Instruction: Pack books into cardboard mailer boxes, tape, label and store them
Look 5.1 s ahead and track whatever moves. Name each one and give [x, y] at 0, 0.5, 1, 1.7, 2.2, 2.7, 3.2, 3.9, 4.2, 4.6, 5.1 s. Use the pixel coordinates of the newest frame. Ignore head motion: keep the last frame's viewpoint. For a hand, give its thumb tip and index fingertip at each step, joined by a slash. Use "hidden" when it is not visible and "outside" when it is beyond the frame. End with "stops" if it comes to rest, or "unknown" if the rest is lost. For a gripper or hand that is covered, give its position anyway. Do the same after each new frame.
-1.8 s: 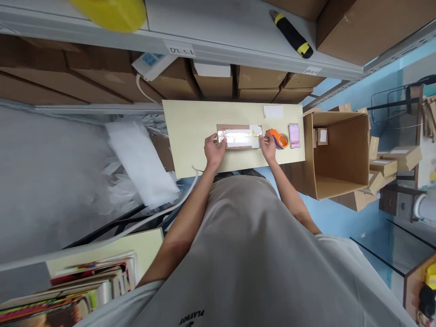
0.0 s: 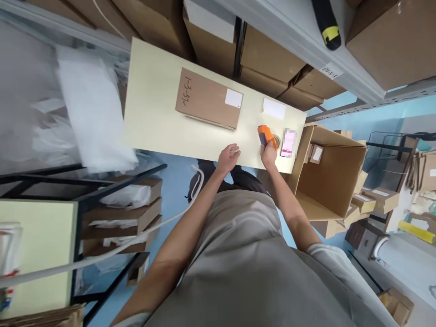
brown cardboard mailer box: [209, 99] [209, 99] [209, 99] [209, 99] [209, 99] [209, 99] [209, 99] [209, 99] [209, 99] [209, 99] [202, 88]
orange and blue tape dispenser: [268, 138] [250, 148] [249, 161] [263, 162] [263, 164] [251, 171] [265, 163] [259, 140] [258, 138] [256, 138] [254, 142]
left hand: [239, 152]/[238, 145] [250, 156]/[245, 154] [241, 160]/[239, 150] [246, 170]/[250, 165] [246, 175]/[248, 171] [243, 165]/[238, 167] [227, 159]/[227, 161] [215, 126]/[215, 128] [212, 124]/[214, 126] [210, 120]/[209, 119] [227, 111]/[202, 103]
right hand: [264, 146]/[267, 142] [249, 155]/[245, 152] [251, 168]/[250, 164] [264, 169]/[260, 163] [265, 172]/[260, 165] [251, 179]/[259, 175] [267, 172]/[274, 168] [258, 146]/[264, 145] [256, 144]/[264, 142] [253, 144]/[261, 142] [249, 149]/[255, 149]

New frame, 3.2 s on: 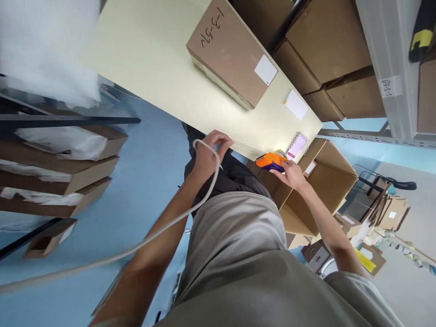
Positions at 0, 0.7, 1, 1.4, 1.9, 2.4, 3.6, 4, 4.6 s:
brown cardboard mailer box: [232, 55] [232, 55] [232, 55] [232, 55] [234, 44] [254, 65] [253, 72] stops
orange and blue tape dispenser: [272, 162] [272, 136] [271, 134] [270, 133] [264, 137] [253, 137] stops
left hand: [233, 142]/[230, 145] [230, 98]/[228, 101] [228, 94]/[228, 98] [226, 88]/[224, 88] [252, 86]/[224, 65] [248, 97]/[237, 69] [249, 97]/[235, 74] [251, 98]/[238, 73] [252, 97]/[239, 75]
right hand: [269, 172]/[275, 170] [265, 141]/[271, 142] [264, 138]/[271, 139] [261, 137]/[269, 138] [255, 140]/[260, 143] [245, 142]/[251, 144] [244, 146]/[251, 141] stops

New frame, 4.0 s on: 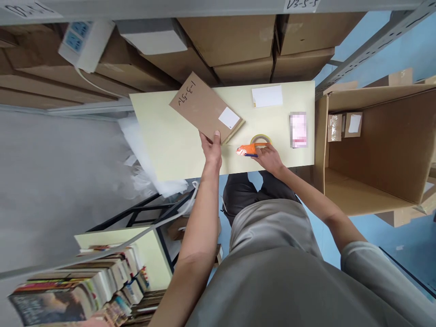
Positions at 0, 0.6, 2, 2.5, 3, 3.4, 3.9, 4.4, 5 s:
brown cardboard mailer box: [207, 109] [207, 109] [212, 122] [206, 133] [204, 133] [205, 128] [213, 135] [216, 135] [216, 139]
orange and blue tape dispenser: [254, 148] [254, 149] [248, 136] [230, 159] [271, 139] [249, 143] [277, 138] [268, 125] [266, 134]
left hand: [219, 128]/[203, 117] [218, 127]/[205, 118] [207, 138]/[194, 116] [234, 130]/[208, 107] [234, 137]/[213, 110] [237, 148]/[231, 123] [234, 161]/[241, 144] [239, 159]/[245, 147] [237, 165]/[237, 143]
right hand: [251, 158]/[255, 151] [251, 159]/[255, 153] [251, 141]/[249, 137] [232, 166]/[229, 166] [267, 148]/[272, 140] [251, 150]/[252, 144] [274, 149]/[276, 139] [262, 132]/[267, 128] [267, 146]/[270, 134]

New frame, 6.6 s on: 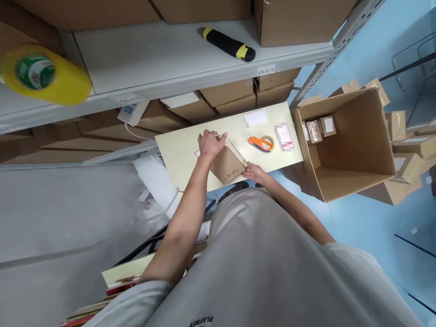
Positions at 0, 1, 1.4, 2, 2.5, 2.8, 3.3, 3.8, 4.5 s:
brown cardboard mailer box: [223, 161] [229, 164] [223, 158] [219, 155] [215, 155] stops
orange and blue tape dispenser: [261, 144] [261, 144] [261, 144] [260, 143] [259, 139] [248, 125] [132, 22] [155, 48] [155, 48]
left hand: [224, 133]/[218, 136] [216, 165]/[217, 172] [210, 169]/[209, 159] [220, 170]/[199, 153] [259, 152]/[253, 148] [250, 133]/[246, 134] [181, 78]/[171, 68] [228, 122]/[225, 118] [245, 126]/[246, 124]
right hand: [245, 158]/[239, 162] [246, 159]/[245, 163] [239, 167]/[240, 159] [258, 153]/[259, 144] [261, 147]/[261, 144] [253, 132]/[251, 127] [136, 34]/[142, 31] [216, 60]/[206, 52] [262, 121]/[262, 119]

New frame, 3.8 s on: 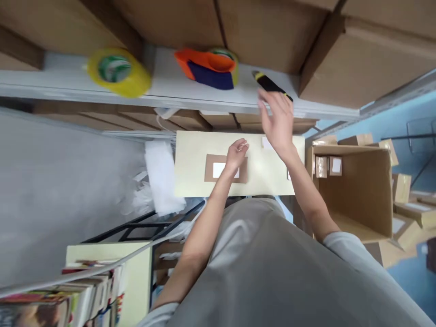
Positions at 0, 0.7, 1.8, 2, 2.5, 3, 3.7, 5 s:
white shipping label: [266, 143] [269, 145] [283, 142] [285, 144] [287, 145] [293, 152] [236, 179] [202, 190]
left hand: [249, 144]/[248, 139] [261, 148]/[262, 146] [280, 154]/[279, 142] [279, 153]/[279, 141] [277, 156]/[279, 141] [285, 140]/[285, 144] [232, 187]/[237, 184] [195, 215]/[206, 205]
right hand: [260, 104]/[255, 94] [278, 147]/[277, 146] [290, 134]/[289, 139] [293, 137]/[292, 143] [299, 141]/[295, 147] [297, 155]/[294, 152] [236, 193]/[236, 183] [207, 221]/[201, 197]

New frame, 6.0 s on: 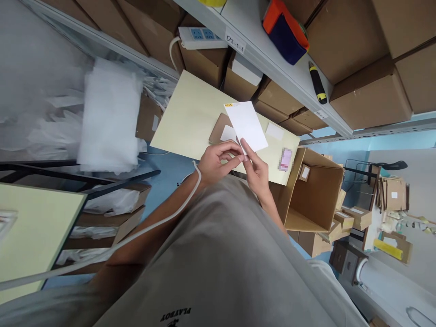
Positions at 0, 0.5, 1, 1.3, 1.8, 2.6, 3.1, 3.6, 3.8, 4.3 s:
white shipping label: [246, 126] [243, 124] [235, 138] [233, 135] [243, 140] [248, 137] [234, 147] [240, 145] [241, 148] [238, 151]
left hand: [249, 160]/[243, 156] [244, 153]/[240, 153] [239, 149]/[241, 151] [237, 150]/[237, 152] [154, 109]/[156, 112] [240, 133]/[232, 139] [234, 145]/[223, 150] [240, 147]/[229, 152] [241, 149]/[231, 154] [232, 139]/[228, 137]
right hand: [241, 155]/[237, 135] [237, 153]/[235, 132] [243, 151]/[243, 150] [243, 149]/[242, 154] [255, 148]/[255, 153] [248, 152]/[246, 155] [231, 167]/[229, 172] [245, 159]/[243, 165] [251, 157]/[249, 164] [246, 165]/[244, 169]

